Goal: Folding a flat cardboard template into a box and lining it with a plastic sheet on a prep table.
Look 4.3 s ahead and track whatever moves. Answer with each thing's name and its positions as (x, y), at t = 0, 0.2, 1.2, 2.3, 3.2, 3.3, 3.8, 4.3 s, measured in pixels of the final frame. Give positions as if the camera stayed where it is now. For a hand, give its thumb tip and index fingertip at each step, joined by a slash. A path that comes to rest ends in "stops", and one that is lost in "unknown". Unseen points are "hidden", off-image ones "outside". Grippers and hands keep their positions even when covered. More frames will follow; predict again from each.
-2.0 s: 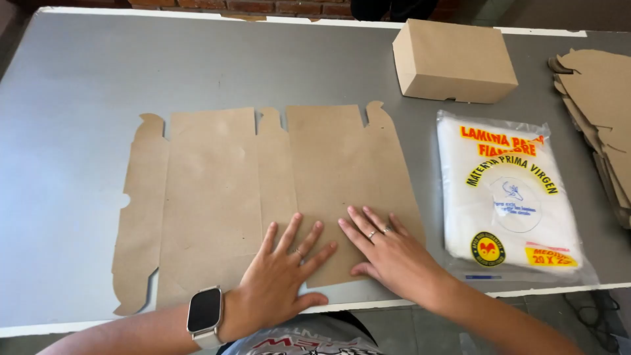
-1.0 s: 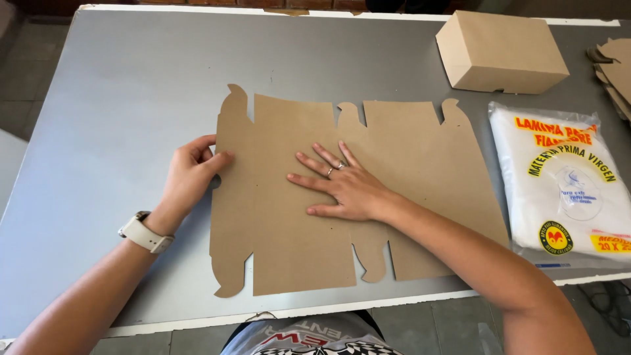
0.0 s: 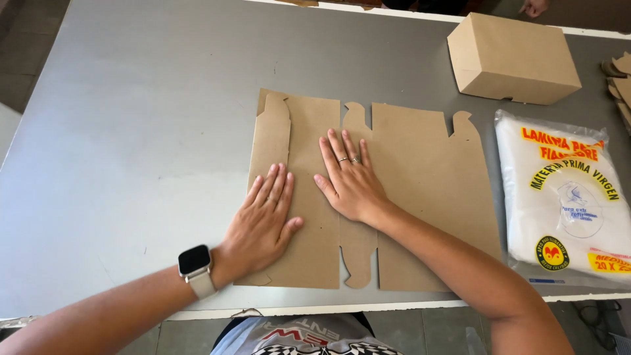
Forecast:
flat brown cardboard box template: (357, 192) (354, 193) (350, 188) (359, 182) (355, 174) (357, 175) (357, 178) (355, 193)
left hand: (304, 218)/(294, 177) (303, 156)/(290, 123) (219, 192)/(221, 138) (362, 196)/(341, 117) (345, 125)/(343, 95) (344, 168)/(348, 131) (353, 108)/(349, 79) (330, 286)/(357, 202)
right hand: (317, 178)/(322, 142) (316, 179)/(321, 142) (369, 182)/(357, 149) (456, 156)/(439, 152) (361, 202)/(359, 165) (359, 205)/(363, 161) (360, 209)/(361, 164) (394, 175)/(404, 142)

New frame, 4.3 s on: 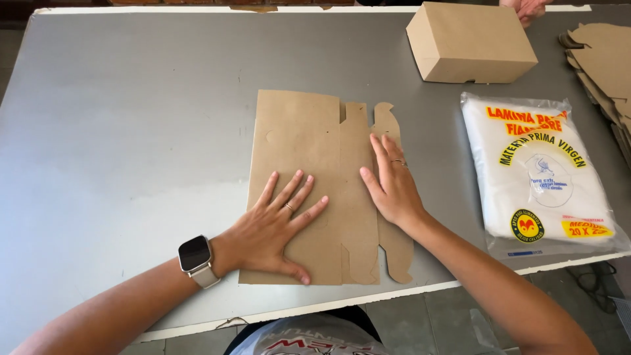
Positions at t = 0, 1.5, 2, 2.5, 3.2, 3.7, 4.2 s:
flat brown cardboard box template: (327, 192) (291, 171) (299, 178) (299, 176) (301, 173) (299, 176) (266, 181)
left hand: (311, 288)/(330, 201) (121, 232)/(110, 213) (305, 209)/(306, 154) (308, 208)/(307, 153) (308, 212)/(309, 155) (310, 207)/(293, 139) (237, 184)/(212, 125)
right hand: (365, 169)/(371, 137) (388, 171)/(410, 118) (419, 147)/(433, 117) (335, 115)/(359, 99) (353, 157)/(370, 122) (392, 120)/(397, 123) (351, 130)/(360, 82)

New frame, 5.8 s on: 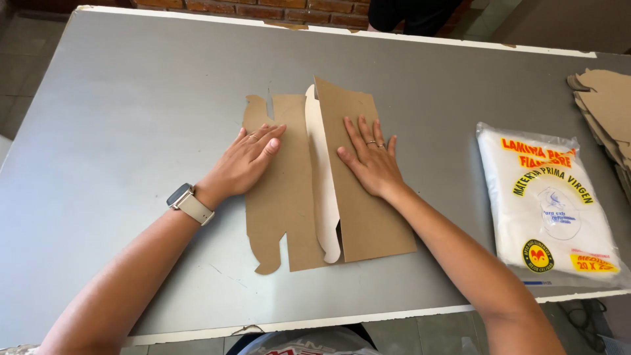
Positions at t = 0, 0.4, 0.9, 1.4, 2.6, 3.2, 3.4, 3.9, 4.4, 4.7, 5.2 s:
flat brown cardboard box template: (325, 179) (326, 177) (326, 177) (326, 179) (324, 180) (325, 176) (327, 178) (368, 166) (355, 179) stops
left hand: (279, 140)/(283, 123) (323, 144)/(309, 138) (354, 187)/(337, 140) (351, 198)/(324, 133) (311, 123)/(289, 100) (306, 124)/(292, 101) (309, 126)/(295, 99) (314, 180)/(300, 125) (290, 156)/(291, 117) (303, 136)/(305, 68) (319, 167)/(313, 129)
right hand: (337, 146)/(345, 120) (345, 146)/(343, 124) (332, 162)/(340, 127) (344, 146)/(344, 118) (349, 265)/(341, 209) (374, 244)/(368, 245) (375, 244)/(371, 245) (476, 220)/(489, 218) (401, 227)/(394, 199) (312, 264)/(305, 205) (308, 266)/(303, 204)

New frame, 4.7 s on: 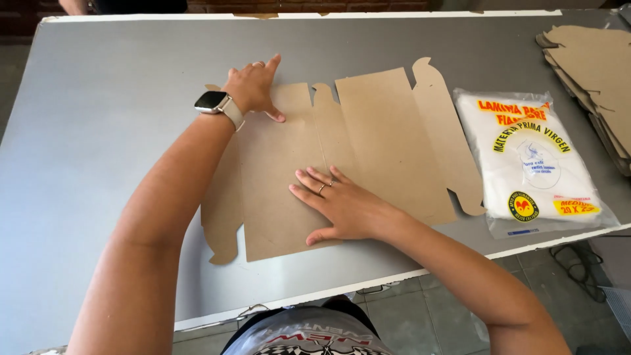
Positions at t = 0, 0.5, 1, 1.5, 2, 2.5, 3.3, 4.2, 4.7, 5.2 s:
left hand: (284, 123)/(277, 56) (302, 149)/(292, 114) (297, 159)/(276, 111) (300, 215)/(281, 154) (298, 253)/(312, 203) (306, 211)/(329, 194) (293, 224)/(321, 206) (211, 138)/(225, 118) (222, 140)/(229, 110) (221, 140)/(227, 115)
right hand: (306, 243)/(292, 188) (302, 244)/(290, 186) (286, 134)/(286, 105) (291, 142)/(302, 109) (289, 144)/(302, 109) (293, 143)/(302, 110) (287, 151)/(289, 118) (286, 181)/(291, 119) (287, 182)/(291, 119) (284, 170)/(291, 119)

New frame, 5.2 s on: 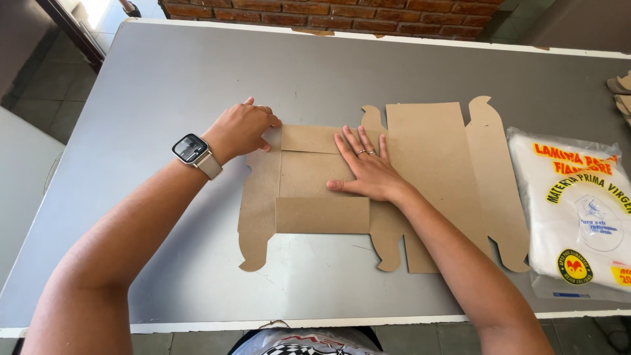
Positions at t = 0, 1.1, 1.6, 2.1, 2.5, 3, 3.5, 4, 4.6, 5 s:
left hand: (265, 150)/(275, 126) (266, 146)/(275, 136) (280, 139)/(277, 134) (285, 170)/(274, 133) (276, 296)/(268, 206) (265, 267)/(276, 210) (264, 236)/(265, 201) (269, 238)/(292, 175) (390, 293)/(415, 236) (375, 244)/(398, 235)
right hand: (324, 188)/(336, 138) (324, 181)/(335, 137) (324, 182)/(336, 138) (321, 186)/(335, 136) (322, 187)/(335, 136) (323, 187)/(336, 137) (323, 187)/(335, 137) (343, 154)/(339, 134) (358, 147)/(367, 106) (361, 143)/(366, 114)

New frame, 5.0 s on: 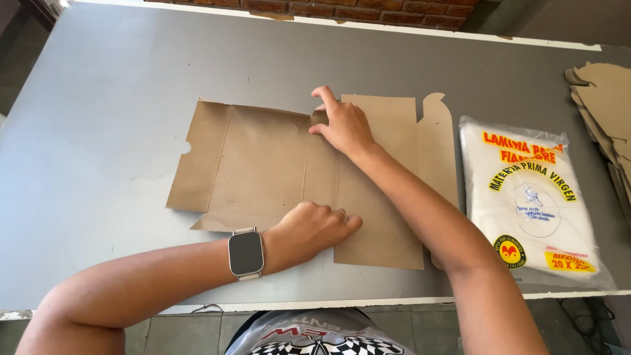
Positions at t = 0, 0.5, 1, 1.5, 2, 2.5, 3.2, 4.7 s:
flat brown cardboard box template: (321, 173) (322, 170) (319, 170) (318, 176) (317, 176) (322, 174) (320, 169) (304, 174)
left hand: (321, 232)/(343, 223) (326, 204)/(345, 193) (392, 288)/(418, 239) (386, 264)/(420, 250) (391, 267)/(420, 248) (394, 250)/(431, 244) (392, 251)/(420, 233) (434, 281)/(449, 221)
right hand: (312, 131)/(315, 101) (334, 128)/(316, 107) (363, 133)/(366, 98) (367, 147)/(359, 121) (365, 132)/(352, 130) (373, 144)/(355, 130) (348, 154)/(338, 126) (401, 150)/(402, 134)

